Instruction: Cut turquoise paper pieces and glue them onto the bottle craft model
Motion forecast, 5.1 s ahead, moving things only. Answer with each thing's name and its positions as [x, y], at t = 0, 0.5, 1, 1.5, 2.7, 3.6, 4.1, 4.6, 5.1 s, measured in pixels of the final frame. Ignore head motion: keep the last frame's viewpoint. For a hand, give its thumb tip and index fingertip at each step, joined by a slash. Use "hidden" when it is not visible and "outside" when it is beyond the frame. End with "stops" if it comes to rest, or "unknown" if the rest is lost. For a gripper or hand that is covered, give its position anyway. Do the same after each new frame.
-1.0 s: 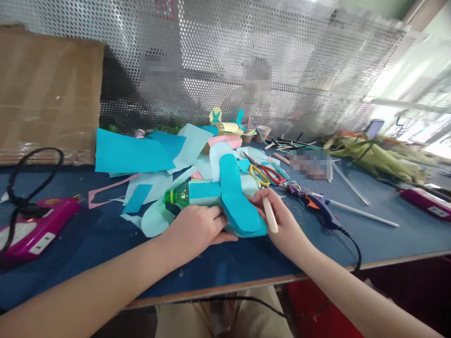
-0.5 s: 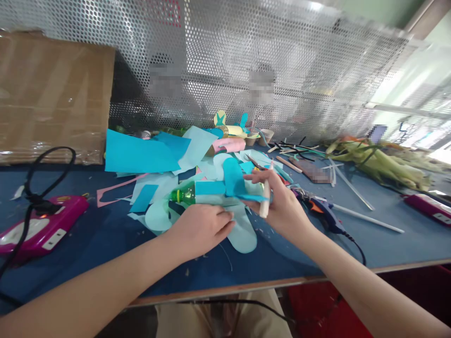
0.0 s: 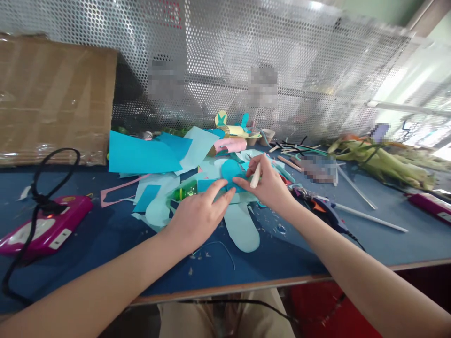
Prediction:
white pen: [256, 175] [271, 208] [261, 210] [263, 208] [264, 208] [266, 204] [263, 204] [269, 202] [269, 202]
left hand: [224, 202]/[232, 190] [221, 204]/[230, 192] [224, 212]/[225, 205] [234, 222]/[229, 221] [227, 227]/[232, 227] [226, 225]/[239, 203] [225, 223]/[246, 191] stops
right hand: [234, 179]/[253, 168] [251, 203]/[254, 208] [240, 206]/[251, 207] [243, 204]/[247, 206] [245, 209]/[247, 207] [250, 207]/[256, 207] [253, 201]/[265, 206] [259, 200]/[270, 204] [260, 200]/[271, 203]

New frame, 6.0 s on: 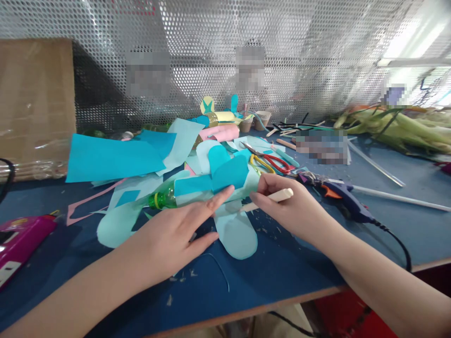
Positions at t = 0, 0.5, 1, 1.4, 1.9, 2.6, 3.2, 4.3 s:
white pen: [266, 201] [266, 204] [266, 206] [266, 209] [265, 214] [262, 226] [263, 226] [256, 213]
right hand: [255, 199]/[269, 202] [255, 201]/[269, 205] [254, 204]/[267, 207] [255, 207]/[267, 210] [252, 213]/[266, 215] [248, 223]/[264, 225] [248, 225]/[265, 225] [242, 211]/[257, 215]

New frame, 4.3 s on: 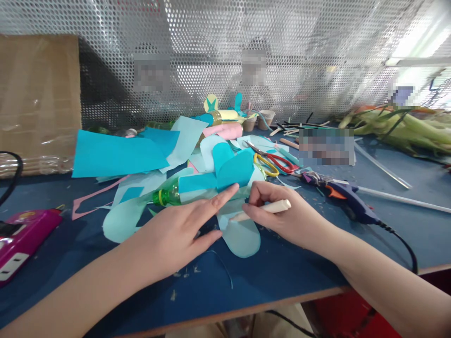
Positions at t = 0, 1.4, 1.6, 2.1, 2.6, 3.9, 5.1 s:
white pen: [260, 211] [264, 206] [263, 206] [264, 206] [265, 205] [281, 212] [253, 212]
right hand: [246, 209]/[261, 213] [246, 203]/[258, 207] [246, 205]/[258, 209] [247, 204]/[259, 208] [250, 204]/[260, 208] [268, 210]/[285, 212] [240, 213]/[251, 214]

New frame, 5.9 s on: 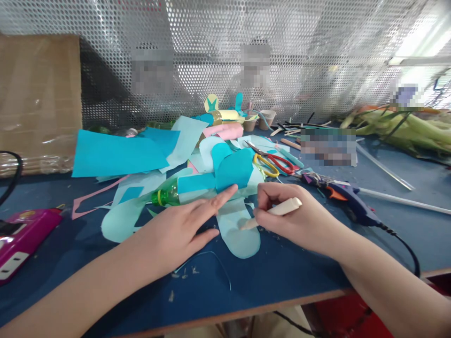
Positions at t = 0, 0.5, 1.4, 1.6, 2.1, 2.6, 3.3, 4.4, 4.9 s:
white pen: [270, 215] [282, 214] [282, 211] [284, 209] [282, 210] [285, 193] [259, 201] stops
right hand: [261, 216]/[273, 217] [270, 212]/[288, 213] [269, 209]/[288, 210] [269, 207]/[288, 209] [269, 208]/[287, 210] [266, 174]/[275, 196] [248, 200]/[258, 206] [248, 204]/[255, 208] [249, 206]/[255, 209]

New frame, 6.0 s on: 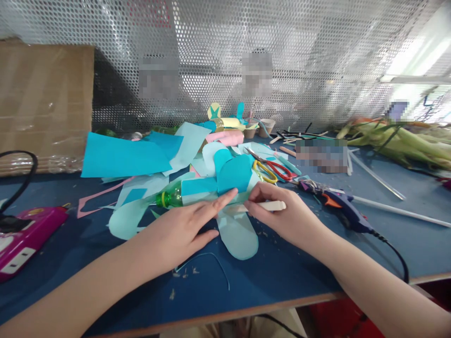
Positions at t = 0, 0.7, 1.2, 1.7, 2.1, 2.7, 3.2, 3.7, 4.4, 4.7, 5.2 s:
white pen: [259, 207] [258, 209] [258, 209] [258, 209] [262, 207] [250, 210] [251, 211] [250, 212] [252, 210] stops
right hand: [250, 207]/[256, 209] [249, 208]/[256, 211] [248, 209]/[255, 212] [247, 209]/[254, 212] [250, 205]/[258, 210] [240, 207]/[244, 212] [239, 210]/[247, 214] [238, 210]/[246, 215] [239, 208]/[248, 214] [242, 208]/[250, 213] [246, 207]/[253, 211]

